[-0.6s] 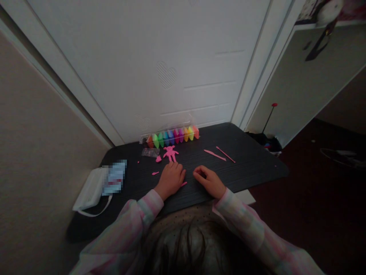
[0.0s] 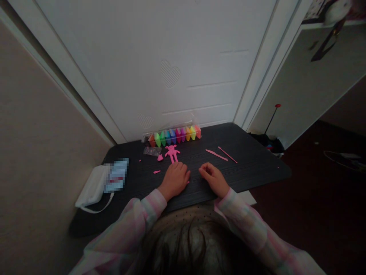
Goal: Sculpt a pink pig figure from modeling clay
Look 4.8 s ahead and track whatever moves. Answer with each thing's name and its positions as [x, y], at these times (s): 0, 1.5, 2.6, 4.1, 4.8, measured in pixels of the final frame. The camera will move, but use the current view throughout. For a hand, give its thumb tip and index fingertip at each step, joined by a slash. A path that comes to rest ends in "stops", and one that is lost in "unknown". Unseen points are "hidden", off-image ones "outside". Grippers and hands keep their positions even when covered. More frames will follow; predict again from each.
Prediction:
pink clay strip: [188, 183] hidden [189, 184] [197, 189] [192, 189]
left hand: [190, 174]/[186, 175] [190, 174]/[188, 175] [193, 174]/[192, 175] [199, 179]/[197, 177] [197, 169]/[196, 169]

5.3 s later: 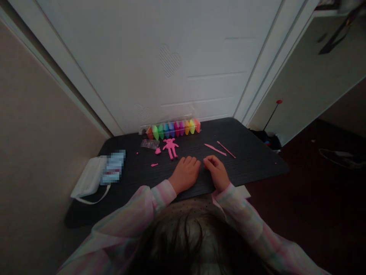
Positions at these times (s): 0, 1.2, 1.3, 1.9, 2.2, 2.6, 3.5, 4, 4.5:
pink clay strip: hidden [179, 180] [179, 180] [173, 178] [170, 177] hidden hidden [178, 178] [179, 179]
left hand: [199, 168]/[198, 167] [171, 171]/[172, 166] [164, 170]/[165, 167] [134, 177]/[137, 175] [135, 177]/[137, 176] [136, 177]/[138, 176] [136, 177]/[138, 175] [161, 181]/[163, 175] [169, 181]/[170, 180]

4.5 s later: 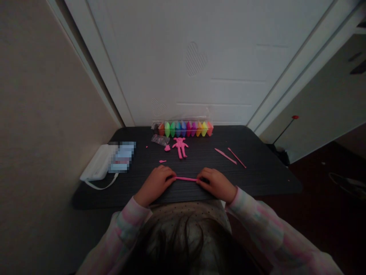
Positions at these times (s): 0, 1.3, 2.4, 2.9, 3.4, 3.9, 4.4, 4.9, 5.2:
pink clay strip: [186, 179] [174, 182] [174, 183] [185, 182] [194, 177] [195, 176] [193, 181] [192, 180] [194, 184]
left hand: [176, 179]/[177, 179] [160, 172]/[161, 172] [160, 172]/[162, 173] [174, 183]/[175, 176] [186, 180]/[187, 180] [187, 175]/[189, 174] [179, 171]/[182, 169] stops
right hand: [197, 182]/[197, 182] [170, 176]/[174, 177] [170, 178]/[174, 178] [188, 158]/[197, 168] [221, 161]/[222, 172] [190, 151]/[193, 154] [185, 158]/[187, 160] [184, 156]/[186, 158] [186, 160]/[188, 162]

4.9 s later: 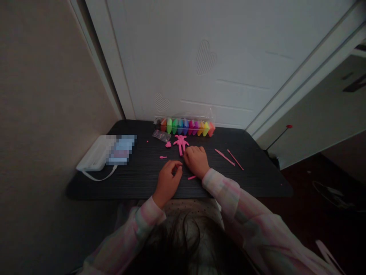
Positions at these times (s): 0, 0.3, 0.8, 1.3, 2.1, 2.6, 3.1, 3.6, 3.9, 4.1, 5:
pink clay strip: [193, 177] [194, 181] [193, 180] [193, 180] [198, 175] [199, 174] [208, 175] [207, 173] [197, 176] stops
right hand: [186, 153]/[187, 155] [187, 157]/[188, 160] [187, 156]/[188, 158] [187, 156]/[188, 157] [197, 144]/[198, 147] [179, 154]/[180, 156] [179, 158]/[180, 159] [179, 158]/[180, 159] [194, 146]/[195, 148] [194, 147]/[195, 150] [196, 152]/[198, 154]

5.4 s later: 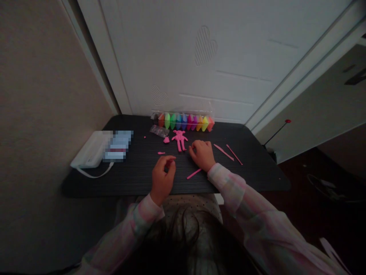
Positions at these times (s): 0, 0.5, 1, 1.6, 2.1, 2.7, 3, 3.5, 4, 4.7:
pink clay strip: [196, 173] [198, 170] [198, 168] [196, 170] [193, 169] [191, 171] [184, 172] [202, 169] [201, 167] [188, 172]
left hand: [173, 162]/[175, 159] [189, 174]/[188, 169] [188, 173]/[188, 173] [187, 173]/[187, 173] [186, 173]/[186, 173] [178, 164]/[180, 165] [173, 163]/[175, 161] [169, 163]/[172, 161] [167, 162]/[169, 159] [169, 162]/[170, 158]
right hand: [191, 146]/[193, 148] [210, 136]/[213, 143] [209, 139]/[210, 143] [192, 148]/[193, 149] [193, 141]/[193, 144] [192, 141]/[191, 147] [176, 152]/[180, 152] [172, 152]/[176, 153] [173, 148]/[177, 151] [181, 148]/[186, 149]

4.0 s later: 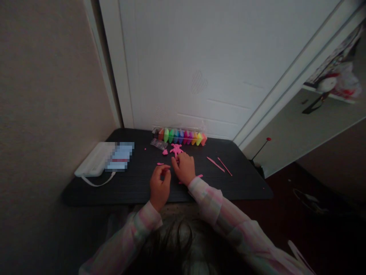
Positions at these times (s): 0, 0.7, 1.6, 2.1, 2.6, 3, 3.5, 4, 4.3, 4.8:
pink clay strip: [198, 176] [186, 182] [195, 180] [195, 179] [199, 164] [193, 155] [205, 146] [214, 146] [206, 156] [203, 163]
pink clay pig figure: [177, 150] [177, 150] [177, 150] [177, 150] [177, 150] [177, 150] [178, 151] [183, 153] [188, 171] [186, 180]
left hand: [168, 172]/[170, 169] [170, 171]/[171, 169] [172, 171]/[172, 168] [179, 173]/[179, 168] [191, 172]/[192, 172] [186, 156]/[185, 158] [184, 151]/[177, 150] [191, 154]/[188, 144] [195, 174]/[195, 164] [194, 182]/[189, 173]
right hand: [174, 160]/[176, 163] [180, 160]/[184, 161] [210, 147]/[204, 151] [202, 178]/[201, 178] [200, 169]/[196, 164] [193, 158]/[192, 158] [205, 149]/[203, 152] [213, 150]/[210, 151] [207, 160]/[205, 157] [204, 167]/[202, 164]

